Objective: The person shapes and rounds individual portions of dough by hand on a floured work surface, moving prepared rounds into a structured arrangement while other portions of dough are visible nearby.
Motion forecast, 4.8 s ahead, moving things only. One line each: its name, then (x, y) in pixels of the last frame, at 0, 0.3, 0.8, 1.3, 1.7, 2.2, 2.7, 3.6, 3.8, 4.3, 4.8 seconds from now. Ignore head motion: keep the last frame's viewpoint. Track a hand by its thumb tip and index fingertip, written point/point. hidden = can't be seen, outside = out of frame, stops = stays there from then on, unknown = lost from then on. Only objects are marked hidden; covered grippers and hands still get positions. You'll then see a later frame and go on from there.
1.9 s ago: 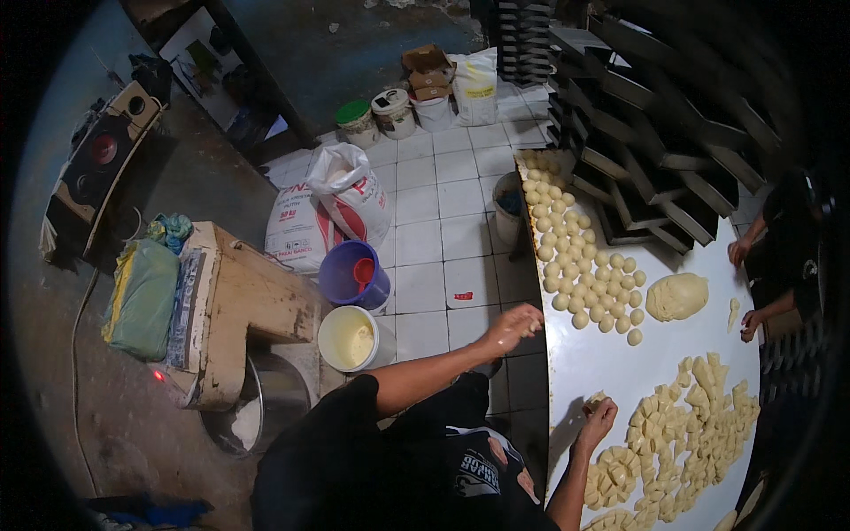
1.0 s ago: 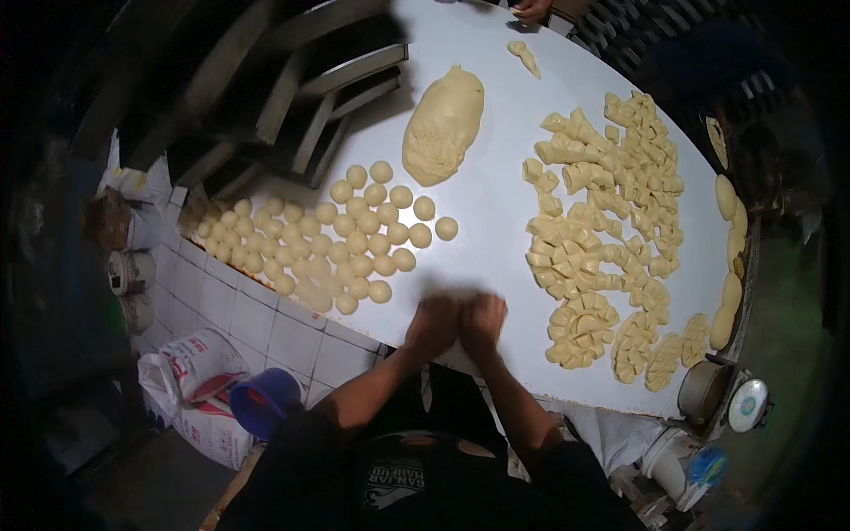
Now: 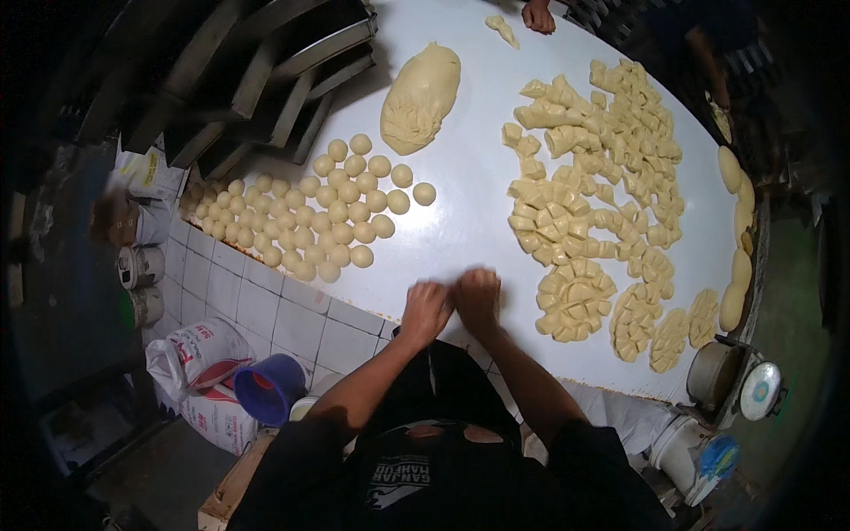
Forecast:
small dough ball: hidden hidden hidden hidden hidden hidden (458, 285) (470, 233) (433, 163) stops
small dough portion: hidden hidden hidden hidden hidden hidden hidden hidden hidden (449, 204) (399, 305)
small dough portion: (533, 169) (533, 169) (533, 169) (533, 169) (533, 169) (533, 169) (533, 169) (533, 169) (533, 169) (533, 169) (467, 226)
left hand: (450, 301)/(444, 295) (447, 293)/(441, 285) (409, 302)/(406, 291) (406, 109)/(406, 104) (405, 307)/(403, 298) (444, 272)/(432, 266) (456, 292)/(459, 273) (411, 303)/(412, 284) (446, 267)/(450, 247) (440, 205)/(447, 203) (407, 311)/(395, 300)
right hand: (450, 285)/(465, 283) (452, 273)/(465, 272) (475, 263)/(480, 259) (453, 268)/(457, 259) (442, 307)/(450, 301) (455, 260)/(464, 260) (424, 188)/(439, 173) (457, 233)/(465, 220) (471, 173)/(479, 160) (541, 242)/(543, 240) (470, 233)/(475, 234)

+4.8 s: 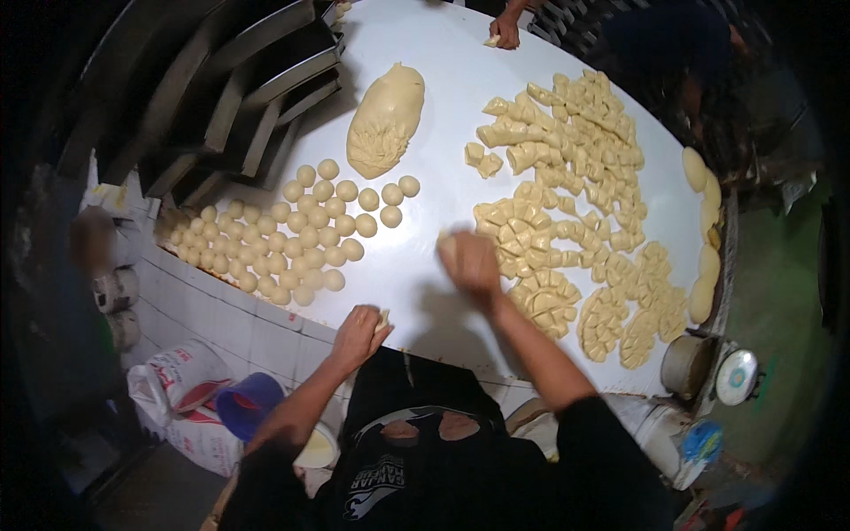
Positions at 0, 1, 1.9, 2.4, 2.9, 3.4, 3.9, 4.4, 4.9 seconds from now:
small dough portion: (448, 244) hidden hidden hidden hidden hidden hidden (461, 289) (461, 261)
left hand: (390, 325)/(379, 313) (414, 324)/(407, 320) (382, 160)/(380, 157) (413, 292)/(405, 276) (418, 314)/(418, 306) (383, 224)/(381, 216) (410, 299)/(401, 286) (413, 310)/(417, 303) (410, 316)/(406, 283)
right hand: (451, 249)/(455, 250) (445, 310)/(457, 306) (431, 284)/(435, 279) (439, 286)/(450, 281) (450, 298)/(455, 288) (436, 244)/(438, 240) (432, 274)/(442, 270) (453, 291)/(455, 280) (433, 290)/(440, 279)

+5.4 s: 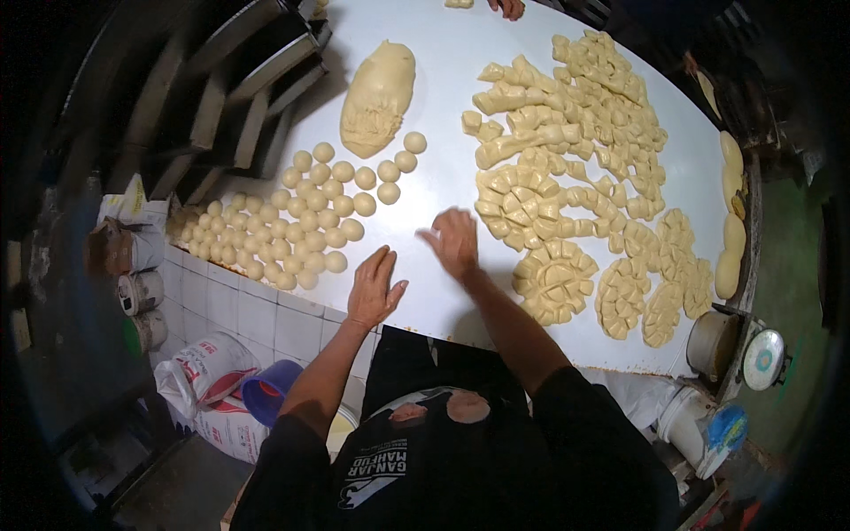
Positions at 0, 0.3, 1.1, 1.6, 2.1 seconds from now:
small dough portion: (453, 209) (450, 190) (424, 168) stops
left hand: (401, 284)/(388, 254) (398, 287)/(387, 259) (365, 254)/(357, 242) (395, 286)/(388, 281) (417, 300)/(410, 296)
right hand: (418, 244)/(429, 239) (435, 201)/(445, 185) (484, 242)/(492, 230) (447, 293)/(459, 284) (442, 299)/(452, 292)

